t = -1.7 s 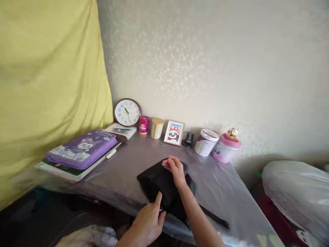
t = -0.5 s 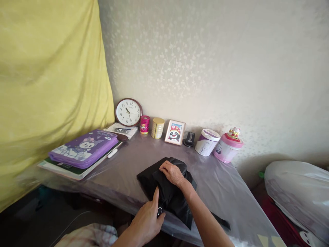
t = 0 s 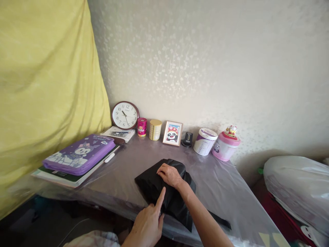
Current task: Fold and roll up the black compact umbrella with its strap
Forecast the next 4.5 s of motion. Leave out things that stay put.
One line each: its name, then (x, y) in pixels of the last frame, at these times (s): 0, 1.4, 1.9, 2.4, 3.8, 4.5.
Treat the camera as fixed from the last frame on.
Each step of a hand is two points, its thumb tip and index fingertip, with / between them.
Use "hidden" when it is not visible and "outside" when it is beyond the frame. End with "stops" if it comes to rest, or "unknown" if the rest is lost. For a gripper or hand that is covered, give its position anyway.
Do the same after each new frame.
left hand: (161, 214)/(163, 190) (160, 212)/(158, 189) stops
right hand: (159, 172)/(157, 174) (199, 177)/(196, 175) (198, 186)/(197, 183) (197, 183)/(197, 182) (184, 205)/(175, 202) (195, 178)/(193, 181)

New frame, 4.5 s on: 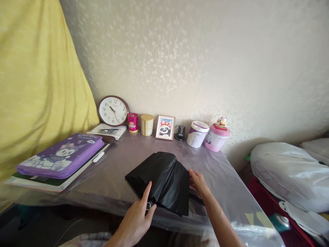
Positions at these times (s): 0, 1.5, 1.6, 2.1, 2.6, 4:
right hand: (188, 170)/(186, 173) (165, 156)/(170, 151) (163, 157)/(171, 152) (159, 160)/(167, 152) (169, 161)/(171, 153) (158, 167)/(155, 164)

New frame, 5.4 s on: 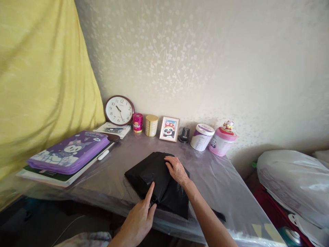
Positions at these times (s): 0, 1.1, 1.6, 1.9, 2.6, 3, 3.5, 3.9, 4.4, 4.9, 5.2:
black compact umbrella: (159, 180) (160, 180) (160, 179) (161, 179) (156, 179) (155, 180) (153, 178) (154, 178) (156, 178) (155, 177) (154, 177)
right hand: (167, 163)/(163, 159) (194, 177)/(194, 176) (185, 176)/(185, 184) (185, 178)/(185, 184) (176, 161)/(174, 159) (161, 158)/(164, 155) (158, 161)/(164, 156) (157, 164)/(156, 159) (180, 162)/(177, 160) stops

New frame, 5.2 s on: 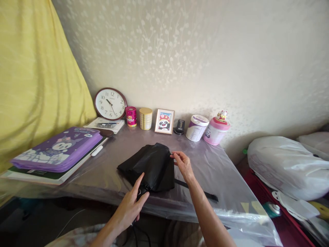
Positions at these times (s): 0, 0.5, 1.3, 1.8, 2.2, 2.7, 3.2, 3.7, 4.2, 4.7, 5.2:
black compact umbrella: (150, 168) (154, 172) (152, 173) (152, 174) (151, 175) (153, 174) (155, 173) (151, 172) (149, 172) stops
left hand: (149, 190)/(143, 173) (147, 195)/(144, 176) (145, 198)/(143, 178) (145, 198)/(143, 179) (145, 198)/(147, 177) (147, 199)/(147, 178) (148, 196)/(145, 177) (147, 196)/(146, 178) (146, 198)/(147, 177) (146, 201)/(144, 180) (145, 201)/(148, 179)
right hand: (175, 153)/(172, 153) (170, 150)/(168, 145) (160, 160)/(157, 159) (162, 151)/(159, 147) (147, 164)/(144, 166) (186, 167)/(184, 165) (180, 167)/(178, 169) (174, 164)/(174, 163) (168, 152)/(172, 147) (155, 153)/(161, 148) (154, 153)/(160, 147)

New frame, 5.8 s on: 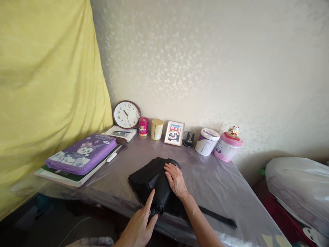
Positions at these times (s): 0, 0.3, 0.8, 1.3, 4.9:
black compact umbrella: (158, 185) (159, 184) (158, 184) (159, 183) (174, 187)
left hand: (155, 212)/(153, 190) (156, 213)/(153, 190) (156, 211)/(154, 189) (160, 210)/(151, 189) (186, 232)/(181, 223)
right hand: (167, 173)/(164, 168) (173, 165)/(171, 161) (165, 174)/(161, 169) (166, 174)/(161, 170) (182, 173)/(191, 166)

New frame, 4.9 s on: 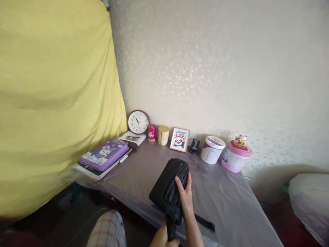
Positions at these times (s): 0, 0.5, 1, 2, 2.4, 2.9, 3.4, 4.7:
black compact umbrella: (171, 190) (174, 192) (176, 192) (181, 195) (179, 197) (181, 198) (180, 199) (182, 203)
left hand: (177, 233)/(175, 225) (175, 240)/(170, 219) (183, 240)/(181, 241) (183, 239)/(185, 238) (178, 241)/(179, 229) (180, 244)/(181, 244) (169, 239)/(165, 222) outside
right hand: (178, 178)/(190, 173) (179, 181)/(190, 176) (183, 181)/(189, 176) (184, 183)/(187, 177) (180, 183)/(187, 178) (183, 185)/(184, 183) (184, 186)/(183, 184) (188, 186)/(183, 186)

